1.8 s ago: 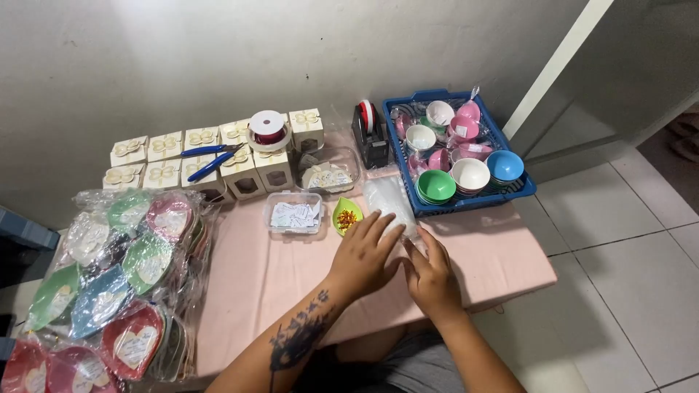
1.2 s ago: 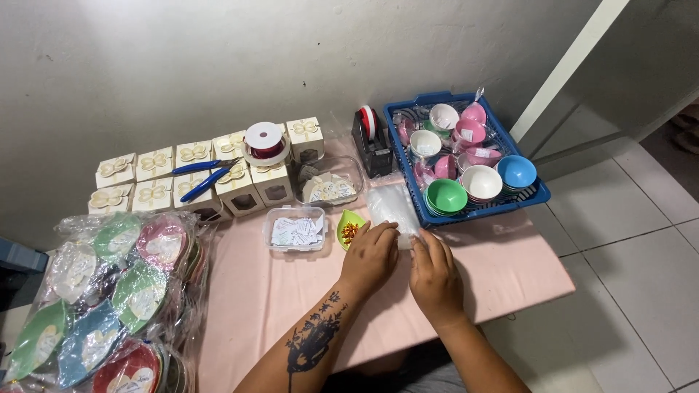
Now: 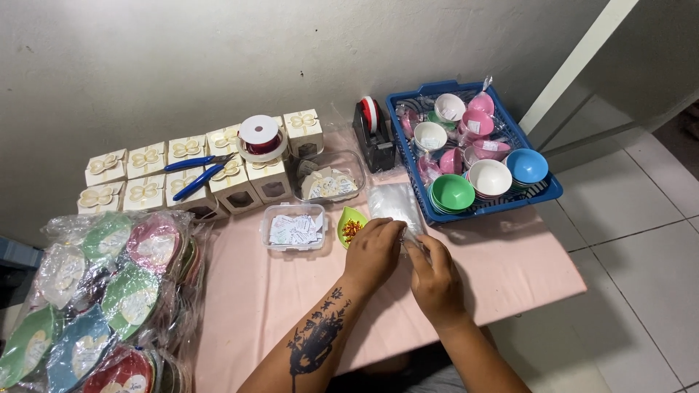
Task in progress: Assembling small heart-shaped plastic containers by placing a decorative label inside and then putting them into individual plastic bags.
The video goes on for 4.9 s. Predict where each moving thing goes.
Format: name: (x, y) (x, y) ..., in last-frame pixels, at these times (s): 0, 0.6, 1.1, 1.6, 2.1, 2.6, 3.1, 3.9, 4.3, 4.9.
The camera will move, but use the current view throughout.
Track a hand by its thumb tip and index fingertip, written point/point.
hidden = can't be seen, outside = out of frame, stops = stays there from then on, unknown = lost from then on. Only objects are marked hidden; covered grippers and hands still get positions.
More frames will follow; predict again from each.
small clear plastic bag: hidden hidden hidden hidden hidden hidden (411, 236) (413, 237) (412, 239) (422, 257)
left hand: (399, 234)/(403, 225) (401, 241)/(405, 228) (405, 238)/(400, 237) (401, 240)/(398, 239) (398, 253)/(397, 245) (392, 248)/(403, 244) (394, 247)/(407, 238) (394, 251)/(406, 243) (396, 251)/(400, 245) (397, 258)/(401, 244)
right hand: (417, 249)/(406, 244) (422, 249)/(414, 237) (419, 249)/(416, 234) (417, 246)/(413, 243) (418, 246)/(417, 241) (416, 243)/(416, 245) (423, 240)/(419, 239) (422, 240)/(419, 240) (419, 251)/(418, 254) (436, 270)/(440, 272)

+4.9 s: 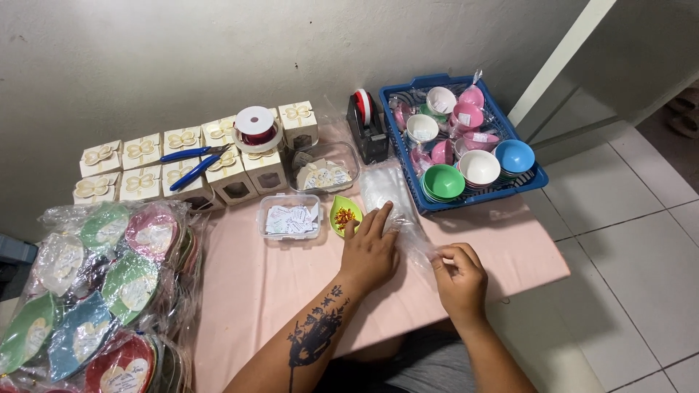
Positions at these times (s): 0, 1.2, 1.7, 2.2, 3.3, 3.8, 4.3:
small clear plastic bag: (416, 243) (450, 245) (376, 203) (307, 188) (289, 208) (297, 212) (309, 217)
left hand: (392, 244)/(395, 231) (402, 249)/(402, 218) (369, 233)/(357, 199) (276, 216)/(292, 188) (271, 211)/(286, 177) (282, 208)/(286, 181) (295, 209)/(299, 183)
right hand: (430, 255)/(433, 257) (496, 253)/(492, 248) (392, 207)/(405, 191) (335, 186)/(331, 182) (307, 235)/(301, 226) (339, 215)/(336, 208) (443, 174)/(448, 164)

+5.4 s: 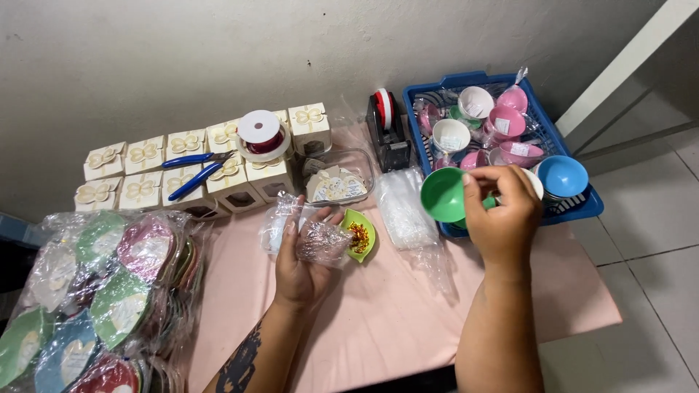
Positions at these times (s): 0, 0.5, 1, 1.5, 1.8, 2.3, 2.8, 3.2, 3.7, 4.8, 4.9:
small clear plastic bag: (310, 233) (303, 231) (329, 241) (327, 237) (330, 237) (328, 235) (328, 236) (327, 237) (327, 238) (288, 233) (289, 234)
small green plastic bowl: (446, 194) (348, 243) (331, 244) (334, 238) (334, 240) (328, 239) (326, 238) (323, 240) (322, 243) (276, 231) (279, 232)
left hand: (293, 226)/(300, 195) (290, 229)/(278, 199) (332, 247)/(317, 206) (309, 245)/(305, 216) (322, 248)/(312, 218) (325, 251)/(310, 217) (303, 239)/(303, 218) (310, 242)/(303, 219) (314, 242)/(309, 224) (269, 230)/(261, 219) (271, 230)/(265, 220)
right hand: (465, 174)/(468, 177) (361, 223)/(360, 220) (341, 233)/(338, 222) (348, 232)/(355, 216) (349, 233)/(356, 237) (350, 231)/(349, 226) (347, 232)/(355, 216) (353, 227)/(356, 226) (351, 228)/(351, 228) (342, 241)/(327, 233) (340, 240)/(327, 235)

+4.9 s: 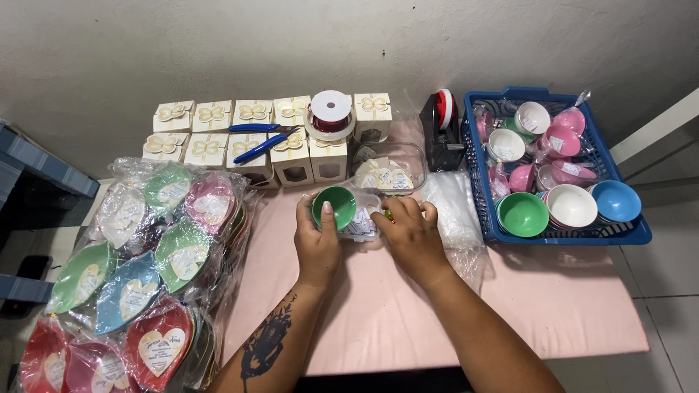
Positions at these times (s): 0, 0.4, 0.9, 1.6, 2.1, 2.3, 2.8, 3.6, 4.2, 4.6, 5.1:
small clear plastic bag: (343, 211) (348, 210) (373, 216) (375, 223) (380, 224) (383, 224) (381, 226) (357, 215) (361, 215) (370, 219) (371, 231)
small green plastic bowl: (333, 207) (335, 209) (355, 220) (367, 226) (374, 226) (376, 226) (374, 230) (351, 219) (356, 221) (363, 227) (369, 236)
small white printed label: hidden hidden (406, 212) (389, 220) (376, 231) (376, 229) (377, 232) hidden hidden hidden hidden
left hand: (328, 204)/(320, 193) (328, 207)/(324, 193) (356, 218)/(353, 197) (366, 224)/(359, 200) (361, 222)/(364, 206) (371, 226)/(367, 208) (397, 249)/(368, 200) (345, 222)/(345, 194) (356, 229)/(351, 197) (373, 236)/(365, 204) (378, 241)/(381, 213)
right hand: (385, 226)/(374, 219) (399, 214)/(390, 210) (420, 209)/(427, 193) (405, 226)/(404, 203) (408, 220)/(413, 192) (413, 217)/(416, 191) (417, 213)/(415, 198) (413, 228)/(415, 196) (377, 255)/(370, 219) (382, 249)/(377, 223) (408, 236)/(382, 220)

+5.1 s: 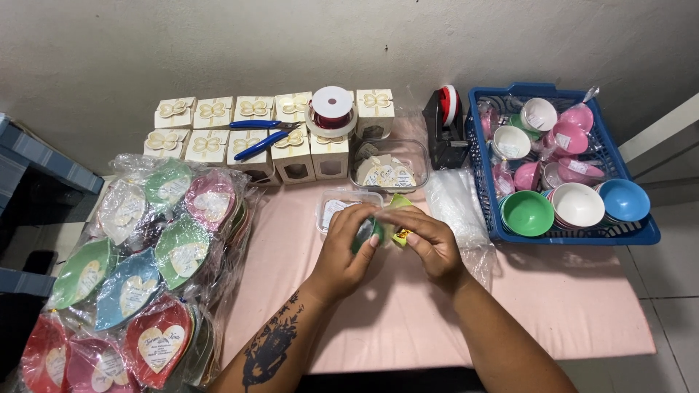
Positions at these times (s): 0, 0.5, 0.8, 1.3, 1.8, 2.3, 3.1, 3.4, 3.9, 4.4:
small clear plastic bag: (369, 228) (361, 219) (367, 225) (373, 236) (371, 243) (367, 250) (368, 252) (369, 246) stops
small green plastic bowl: (367, 233) (357, 229) (363, 234) (365, 244) (365, 247) (364, 251) (364, 253) (365, 247) stops
left hand: (377, 238)/(379, 210) (352, 226)/(363, 205) (365, 234)/(373, 211) (381, 247)/(381, 219) (379, 251)/(385, 229) (375, 253)/(380, 238) (377, 252)/(389, 243) (376, 251)/(384, 235) (380, 251)/(384, 221) (386, 248)/(387, 236)
right hand: (406, 233)/(380, 217) (376, 257)/(365, 225) (374, 253)/(369, 225) (379, 242)/(378, 235) (382, 243)/(396, 244) (383, 244)/(378, 247) (388, 248)/(385, 251) (390, 240)/(384, 244) (391, 242)/(390, 240) (396, 243)/(392, 239)

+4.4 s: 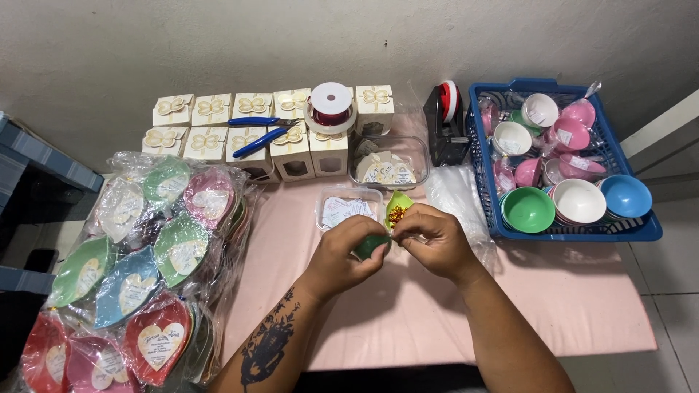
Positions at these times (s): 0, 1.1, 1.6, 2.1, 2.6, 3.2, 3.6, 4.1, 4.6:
small clear plastic bag: (372, 245) (377, 243) (372, 243) (380, 259) (380, 266) (376, 260) (373, 246) stops
small green plastic bowl: (370, 246) (374, 244) (369, 244) (375, 259) (374, 267) (372, 261) (368, 247) stops
left hand: (386, 246)/(388, 233) (392, 247)/(389, 223) (383, 242)/(389, 231) (380, 251)/(388, 248) (382, 258)/(389, 256) (383, 252)/(390, 250) (382, 244)/(389, 240) stops
right hand: (396, 240)/(393, 236) (397, 234)/(390, 232) (394, 235)/(387, 234) (400, 273)/(390, 242) (397, 281)/(393, 270) (391, 255)/(389, 251) (392, 242)/(395, 238) stops

